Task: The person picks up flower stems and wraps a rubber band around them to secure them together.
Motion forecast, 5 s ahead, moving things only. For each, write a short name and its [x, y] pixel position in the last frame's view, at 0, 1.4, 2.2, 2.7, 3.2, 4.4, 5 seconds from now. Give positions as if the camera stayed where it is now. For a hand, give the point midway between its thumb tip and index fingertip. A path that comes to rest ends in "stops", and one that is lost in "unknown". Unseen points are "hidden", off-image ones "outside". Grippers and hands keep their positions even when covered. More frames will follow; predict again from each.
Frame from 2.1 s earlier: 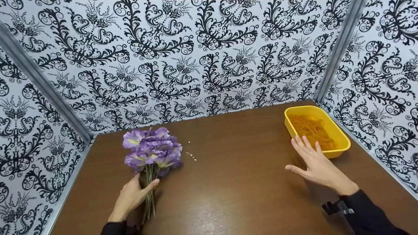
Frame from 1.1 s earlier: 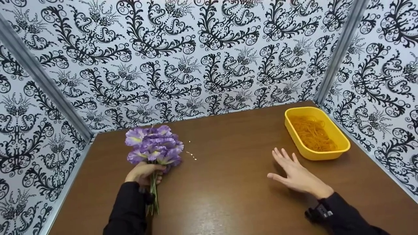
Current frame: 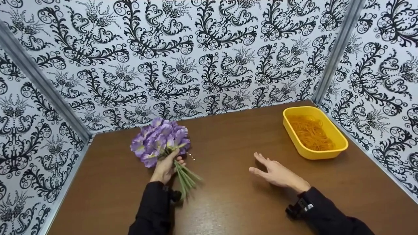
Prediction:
bunch of purple flowers: [166, 149] [181, 155] [186, 157] [186, 156] [188, 158] [178, 157] [180, 157]
left hand: [181, 154] [195, 158] [203, 161] [202, 160] [206, 161] [197, 159] [198, 159]
right hand: [254, 163] [216, 184] [226, 190] [224, 189] [231, 193] [272, 154] [304, 137]

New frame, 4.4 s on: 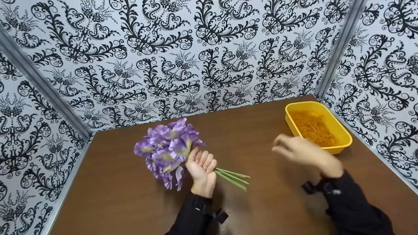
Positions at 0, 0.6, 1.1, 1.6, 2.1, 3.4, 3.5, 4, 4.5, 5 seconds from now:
orange rubber band: hidden hidden hidden hidden hidden [287, 136] [281, 139] [255, 173] [256, 174] [256, 180]
right hand: [275, 151] [307, 134] [308, 136] [306, 140] [308, 143] [293, 129] [287, 135] [265, 162] [262, 166] [260, 168]

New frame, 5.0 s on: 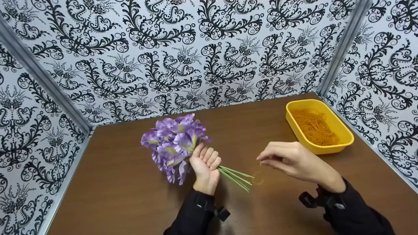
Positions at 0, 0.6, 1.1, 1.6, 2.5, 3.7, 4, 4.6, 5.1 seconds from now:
bunch of purple flowers: [184, 151] [185, 151] [183, 150] [182, 149] [195, 147] [176, 151] [169, 152] [186, 147] [193, 154]
orange rubber band: [258, 177] [253, 173] [252, 176] [250, 173] [246, 171] [226, 186] [223, 189] [249, 167] [244, 176]
left hand: [203, 153] [205, 153] [204, 153] [204, 152] [214, 155] [198, 153] [192, 152] [209, 156] [215, 161]
right hand: [263, 164] [256, 162] [258, 166] [258, 166] [253, 173] [229, 207] [233, 222] [261, 156] [243, 159]

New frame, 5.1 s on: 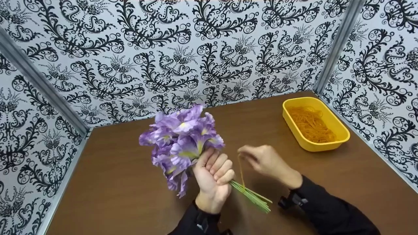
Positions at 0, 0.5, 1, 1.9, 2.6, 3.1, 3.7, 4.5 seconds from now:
bunch of purple flowers: [189, 153] [173, 152] [166, 151] [184, 152] [173, 152] [163, 150] [180, 151] [169, 156]
orange rubber band: [242, 175] [227, 183] [226, 182] [242, 177] [229, 180] [225, 179] [242, 176] [231, 177]
left hand: [212, 160] [197, 155] [191, 153] [209, 159] [197, 155] [189, 153] [206, 158] [195, 159]
right hand: [241, 158] [227, 207] [235, 200] [244, 162] [223, 203] [234, 199] [247, 162] [222, 189]

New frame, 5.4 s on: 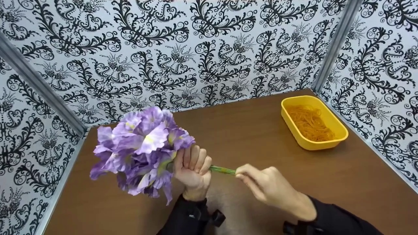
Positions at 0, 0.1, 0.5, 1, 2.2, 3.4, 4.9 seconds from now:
bunch of purple flowers: [155, 155] [156, 154] [154, 153] [153, 153] [150, 152] [164, 150] [176, 152]
orange rubber band: [226, 170] [228, 171] [227, 170] [226, 170] [222, 172] [227, 176] [233, 178]
left hand: [186, 159] [187, 159] [185, 157] [183, 156] [180, 155] [184, 150] [198, 154]
right hand: [239, 180] [241, 177] [246, 175] [249, 176] [245, 184] [250, 185] [239, 182]

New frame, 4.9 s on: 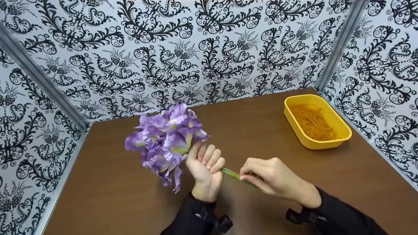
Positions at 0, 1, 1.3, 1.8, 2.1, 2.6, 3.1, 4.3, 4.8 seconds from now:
bunch of purple flowers: [179, 149] [185, 148] [186, 147] [187, 147] [189, 146] [201, 139] [214, 137] [226, 114] [230, 120]
orange rubber band: [236, 176] [238, 179] [239, 180] [241, 183] [240, 182] [236, 186] [235, 189] [236, 166] hidden
left hand: [201, 152] [207, 153] [208, 152] [210, 152] [212, 152] [218, 151] [228, 152] [235, 154] [234, 160]
right hand: [242, 180] [241, 185] [243, 186] [242, 191] [242, 191] [244, 197] [242, 200] [236, 177] [236, 182]

